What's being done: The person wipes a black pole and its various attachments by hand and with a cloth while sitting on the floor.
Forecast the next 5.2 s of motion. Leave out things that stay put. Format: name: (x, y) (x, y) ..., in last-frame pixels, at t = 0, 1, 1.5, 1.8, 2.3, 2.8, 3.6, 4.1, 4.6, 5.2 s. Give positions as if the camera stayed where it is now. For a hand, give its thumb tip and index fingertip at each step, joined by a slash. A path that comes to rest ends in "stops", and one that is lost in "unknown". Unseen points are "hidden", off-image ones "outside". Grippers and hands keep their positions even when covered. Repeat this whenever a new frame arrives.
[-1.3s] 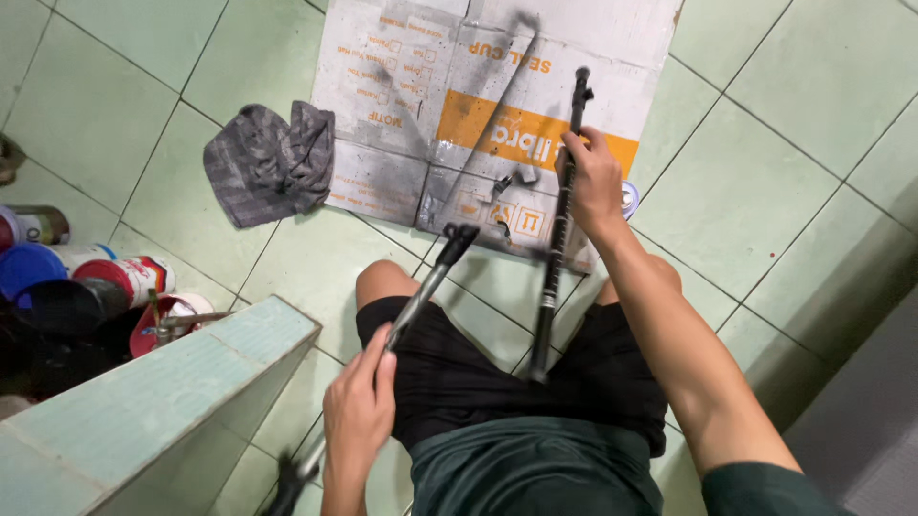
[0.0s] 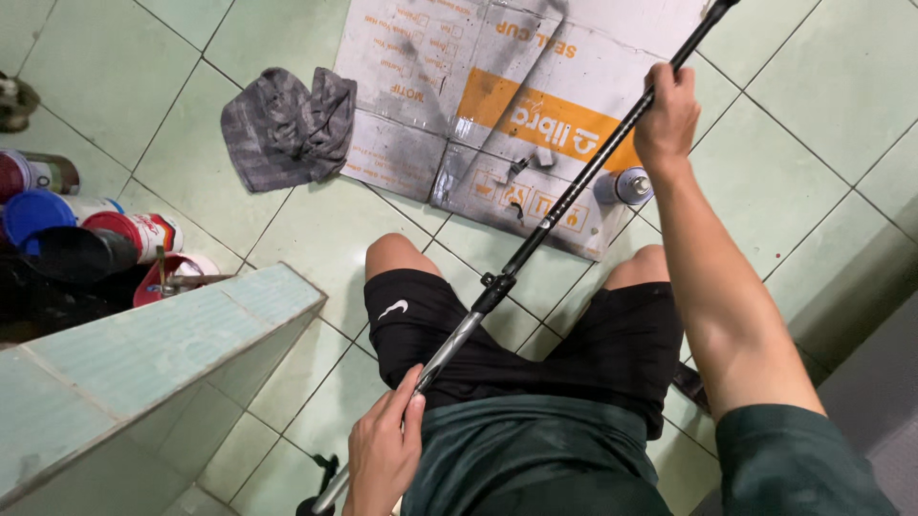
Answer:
silver trekking pole section with black grip: (399, 404) (407, 398) (398, 395) (385, 397) (412, 369) (426, 375) (447, 378) (456, 365) (395, 393) (418, 319)
black telescopic pole section: (620, 136) (621, 145) (606, 144) (606, 152) (583, 143) (613, 135) (619, 142) (613, 163) (525, 197) (573, 235)
left hand: (416, 399)/(419, 367) (428, 392)/(427, 360) (423, 385)/(419, 355) (412, 377)/(409, 351) (436, 352)/(435, 326) (446, 365)/(443, 340) (466, 370)/(466, 341) (470, 365)/(471, 339) (429, 348)/(425, 331) (525, 270)/(535, 287)
right hand: (663, 89)/(652, 84) (692, 78)/(677, 72) (672, 77)/(666, 68) (652, 101)/(652, 102) (583, 176)/(569, 143) (615, 126)/(605, 130) (576, 191)/(564, 194) (556, 221)/(551, 215) (496, 315)/(503, 291) (516, 264)/(523, 248)

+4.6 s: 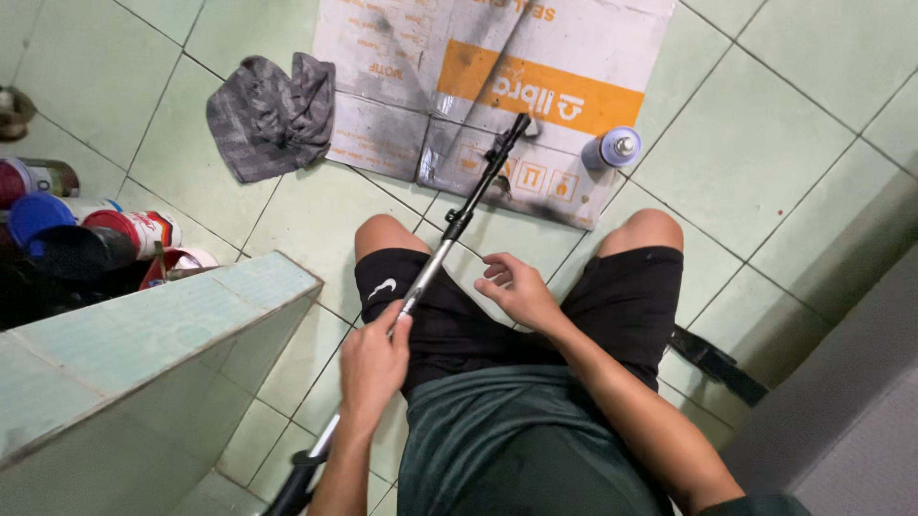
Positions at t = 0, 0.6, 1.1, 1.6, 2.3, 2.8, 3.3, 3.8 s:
silver trekking pole section with black grip: (373, 364) (385, 288) (691, 93) (659, 171) (427, 305) (428, 330) (542, 75) (512, 249)
black telescopic pole section: (493, 162) (536, 194) (557, 182) (548, 180) (551, 183) (531, 137) (525, 106) (521, 78)
left hand: (404, 319)/(401, 304) (487, 232)/(499, 250) (539, 349)/(544, 348) (498, 332)/(506, 322) (446, 292)/(454, 297) (427, 358)/(423, 324) (526, 205)/(516, 178) (502, 262)/(501, 244)
right hand: (477, 286)/(485, 262) (484, 229)/(490, 212) (581, 151)/(588, 148) (567, 175)/(571, 166) (496, 234)/(500, 227) (479, 260)/(472, 253) (534, 83)/(535, 68) (507, 227)/(515, 216)

